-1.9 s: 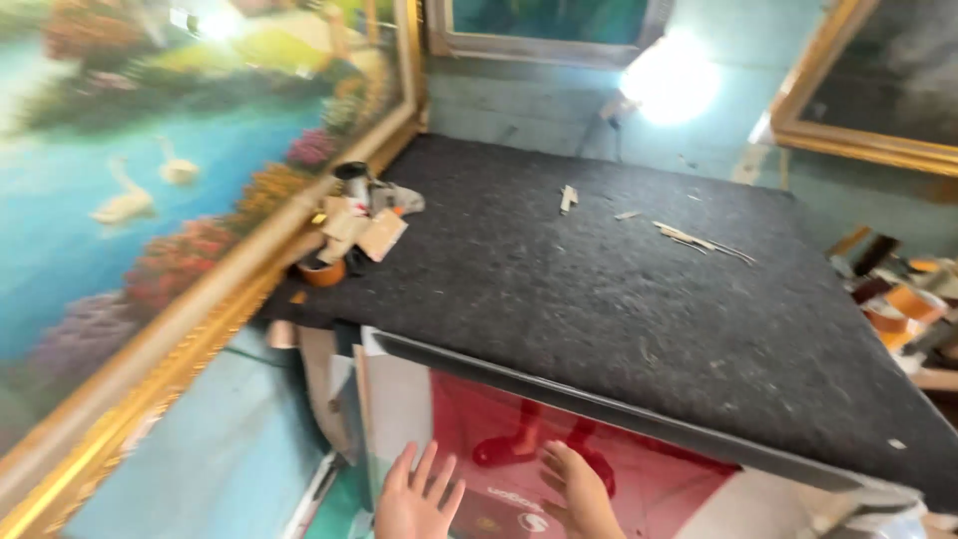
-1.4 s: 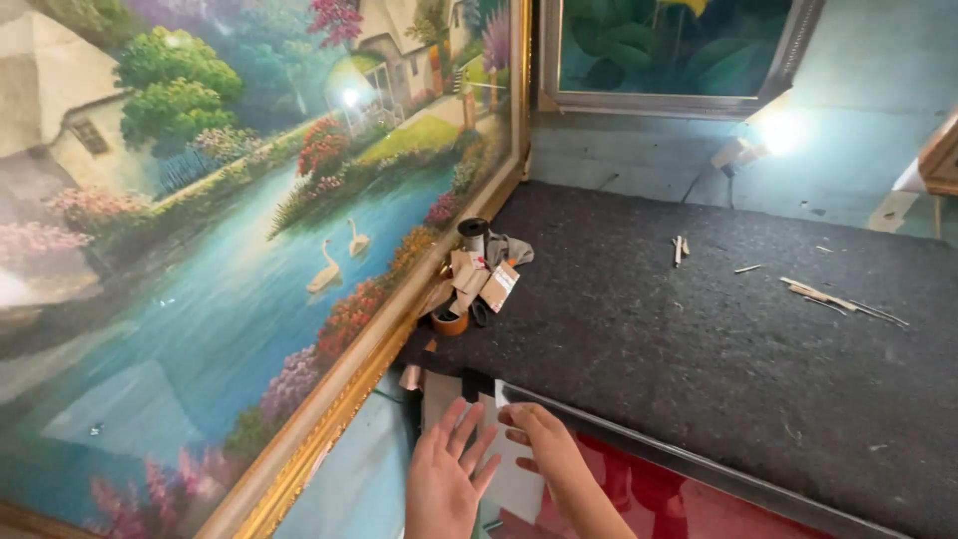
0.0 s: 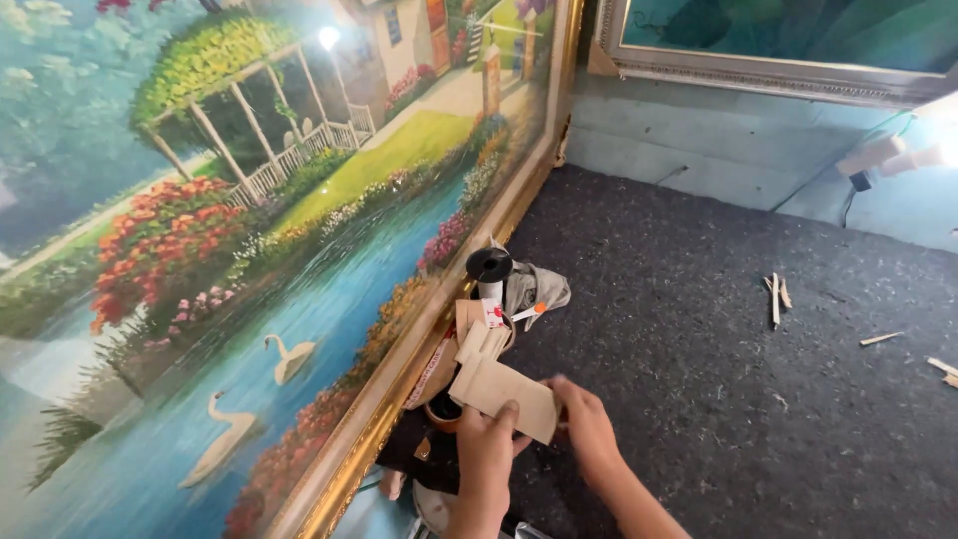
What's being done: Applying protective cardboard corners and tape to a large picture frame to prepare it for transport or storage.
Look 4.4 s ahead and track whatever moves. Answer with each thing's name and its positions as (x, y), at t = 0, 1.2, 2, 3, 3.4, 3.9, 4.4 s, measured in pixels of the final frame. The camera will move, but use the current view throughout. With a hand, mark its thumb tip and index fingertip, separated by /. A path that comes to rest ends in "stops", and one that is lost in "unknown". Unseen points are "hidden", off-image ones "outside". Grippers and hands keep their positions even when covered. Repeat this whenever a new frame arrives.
rectangular cardboard piece: (506, 397) (555, 509) outside outside outside outside outside
metal stapler with orange tips: (522, 314) outside hidden outside outside outside outside
left hand: (509, 400)/(492, 382) outside outside outside outside outside outside
right hand: (559, 378)/(531, 384) outside outside outside outside outside outside

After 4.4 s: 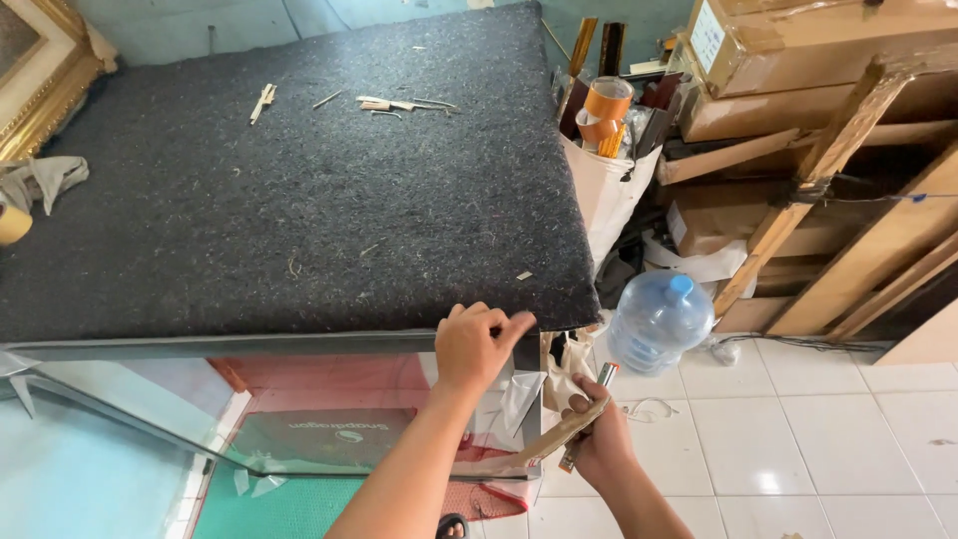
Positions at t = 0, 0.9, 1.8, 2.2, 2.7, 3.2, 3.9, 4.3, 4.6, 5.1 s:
large black-edged glass picture frame: (307, 416) (295, 414) (293, 422) (295, 424) (292, 428) (275, 444) (250, 473) (237, 514) (240, 533) outside
rectangular cardboard piece: (557, 434) (538, 359) (539, 378) (534, 375) (517, 380) (521, 407) (541, 499) outside outside outside
metal stapler with orange tips: (590, 412) (567, 396) (598, 411) (553, 430) (541, 404) (556, 419) (603, 498) outside outside outside
left hand: (534, 329)/(505, 332) (498, 393)/(506, 334) (528, 386)/(504, 361) (526, 388)/(502, 369) (528, 397)/(500, 385) (528, 423)/(529, 398) (541, 516)/(540, 490) outside outside outside
right hand: (581, 381)/(577, 378) (566, 389)/(568, 369) (587, 401)/(588, 407) (548, 423)/(555, 385) (544, 416)/(542, 373) (535, 425)/(542, 394) (586, 454)/(585, 450) (596, 504)/(604, 523) outside outside

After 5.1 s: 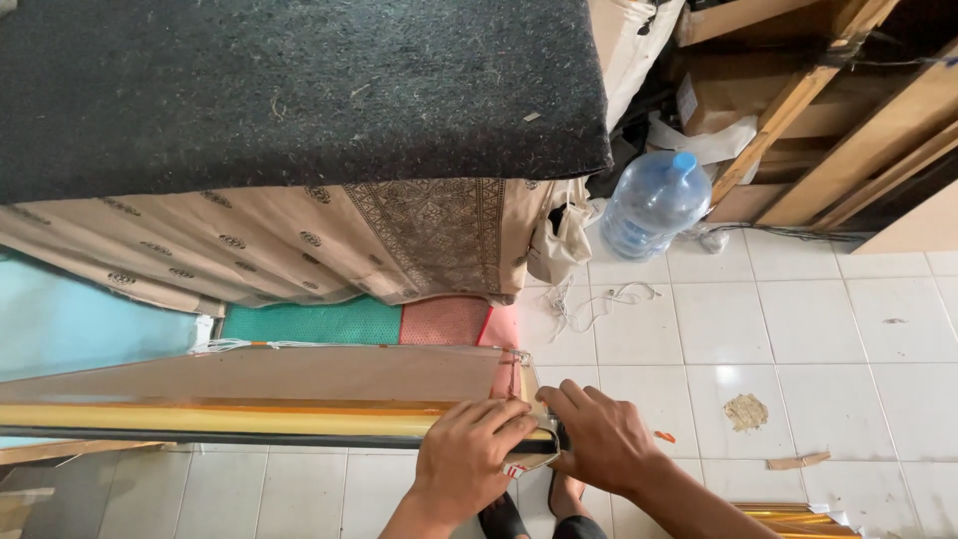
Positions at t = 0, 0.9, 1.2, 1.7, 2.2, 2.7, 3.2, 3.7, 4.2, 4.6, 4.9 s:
large black-edged glass picture frame: (269, 392) (270, 411) (265, 421) (264, 426) (259, 425) (256, 424) (259, 425) (266, 418) (261, 414) (251, 399) (247, 376)
rectangular cardboard piece: (545, 440) (543, 466) (541, 476) (541, 472) (537, 464) (543, 457) (542, 453) (542, 447) (540, 440) (536, 412) (528, 373)
metal stapler with orange tips: (602, 424) (596, 423) (584, 431) (607, 475) (606, 463) (589, 436) (578, 435) (599, 425) (602, 411) (600, 413) (593, 393)
left hand: (497, 451)/(531, 424) (509, 484)/(530, 450) (506, 491)/(532, 456) (506, 481)/(533, 456) (506, 466)/(532, 448) (515, 475)/(534, 442) (505, 472)/(533, 441) (518, 453)/(521, 434) (508, 458)/(509, 435) (517, 430)/(511, 413) (521, 395)/(500, 396)
right hand: (548, 449)/(543, 401) (581, 417)/(568, 413) (571, 429)/(573, 432) (557, 487)/(547, 436) (560, 473)/(554, 441) (573, 458)/(555, 432) (574, 467)/(550, 418) (563, 462)/(544, 414) (554, 455)/(549, 419) (578, 386)/(568, 392) (558, 377)/(546, 369)

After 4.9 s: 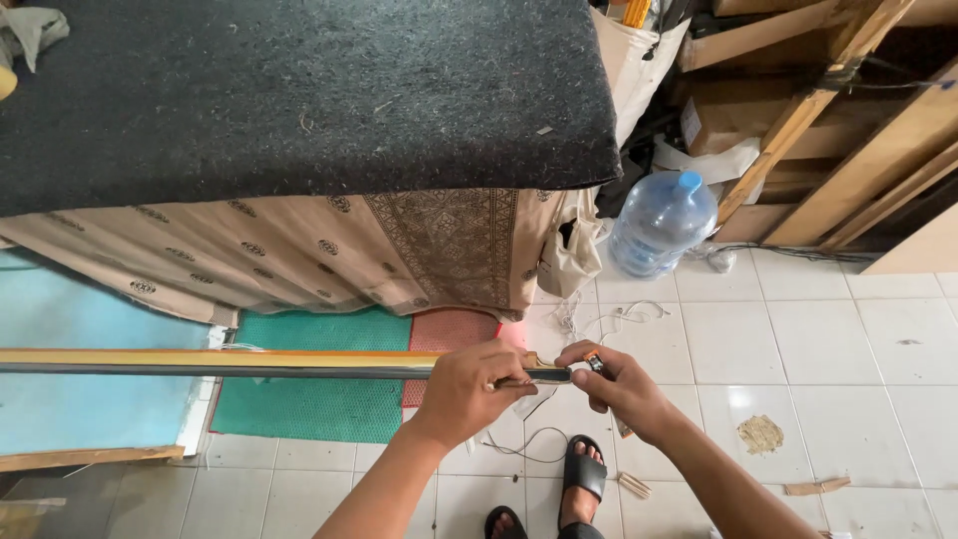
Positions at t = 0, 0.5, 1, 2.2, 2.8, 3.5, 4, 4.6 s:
large black-edged glass picture frame: (277, 364) (273, 339) (262, 331) (282, 369) (282, 421) (291, 438) (289, 427) (300, 378)
rectangular cardboard piece: (545, 368) (534, 327) (523, 307) (543, 379) (543, 452) (541, 479) (544, 461) (535, 409)
metal stapler with orange tips: (608, 389) (595, 333) (572, 329) (625, 396) (586, 431) (616, 452) (583, 421) (544, 386)
left hand: (539, 387)/(518, 387) (535, 341)/(512, 331) (525, 319)/(516, 302) (551, 395)/(530, 369) (554, 466)/(527, 434) (548, 496)/(525, 470) (544, 477)/(530, 446) (536, 428)/(511, 408)
right hand: (573, 373)/(561, 367) (555, 328)/(553, 324) (544, 326)/(551, 299) (587, 348)/(572, 349) (564, 474)/(556, 405) (569, 484)/(556, 458) (590, 385)/(596, 412) (564, 439)/(503, 384)

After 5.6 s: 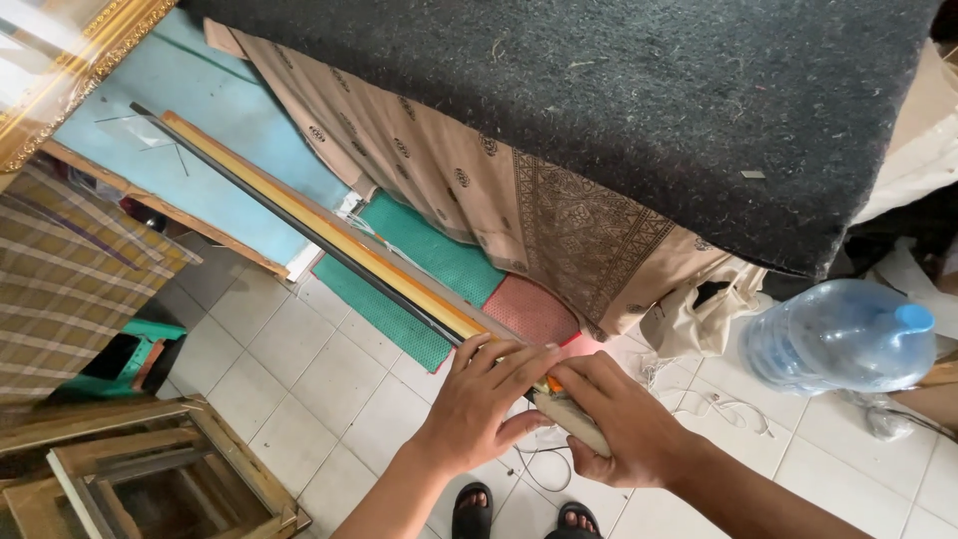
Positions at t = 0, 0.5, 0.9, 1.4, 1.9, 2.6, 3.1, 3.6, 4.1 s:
large black-edged glass picture frame: (367, 262) (372, 259) (369, 262) (371, 266) (373, 281) (385, 280) (387, 277) (357, 288) (324, 313)
rectangular cardboard piece: (564, 415) (568, 412) (566, 416) (566, 426) (566, 436) (579, 433) (583, 434) (560, 457) (527, 488)
metal stapler with orange tips: (569, 389) (573, 387) (571, 397) (606, 402) (602, 437) (605, 428) (615, 428) (643, 427) (546, 468)
left hand: (554, 416)/(558, 354) (559, 414)/(565, 352) (559, 413)/(564, 365) (552, 423)/(562, 375) (571, 451)/(559, 421) (575, 436)/(598, 389) (578, 434)/(594, 399) (555, 472)/(548, 441) (528, 506)/(517, 466)
right hand: (560, 444)/(545, 375) (567, 434)/(554, 373) (566, 439)/(546, 391) (617, 386)/(555, 374) (584, 484)/(573, 404) (586, 440)/(574, 404) (592, 437)/(582, 412) (642, 428)/(633, 444) (541, 514)/(528, 439)

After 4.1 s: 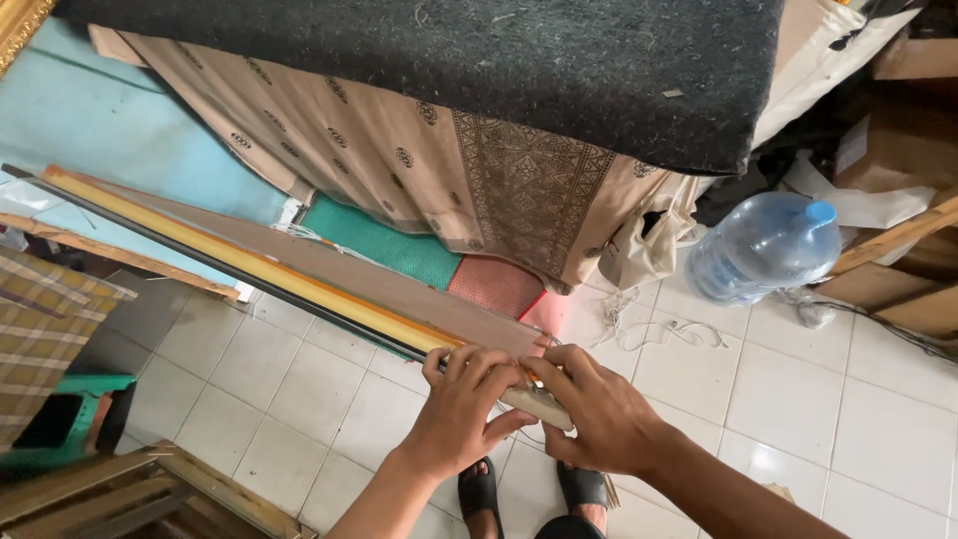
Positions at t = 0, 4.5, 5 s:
large black-edged glass picture frame: (307, 281) outside outside
metal stapler with orange tips: (546, 383) outside outside
left hand: (538, 417)/(520, 386) outside outside
right hand: (550, 425)/(525, 361) outside outside

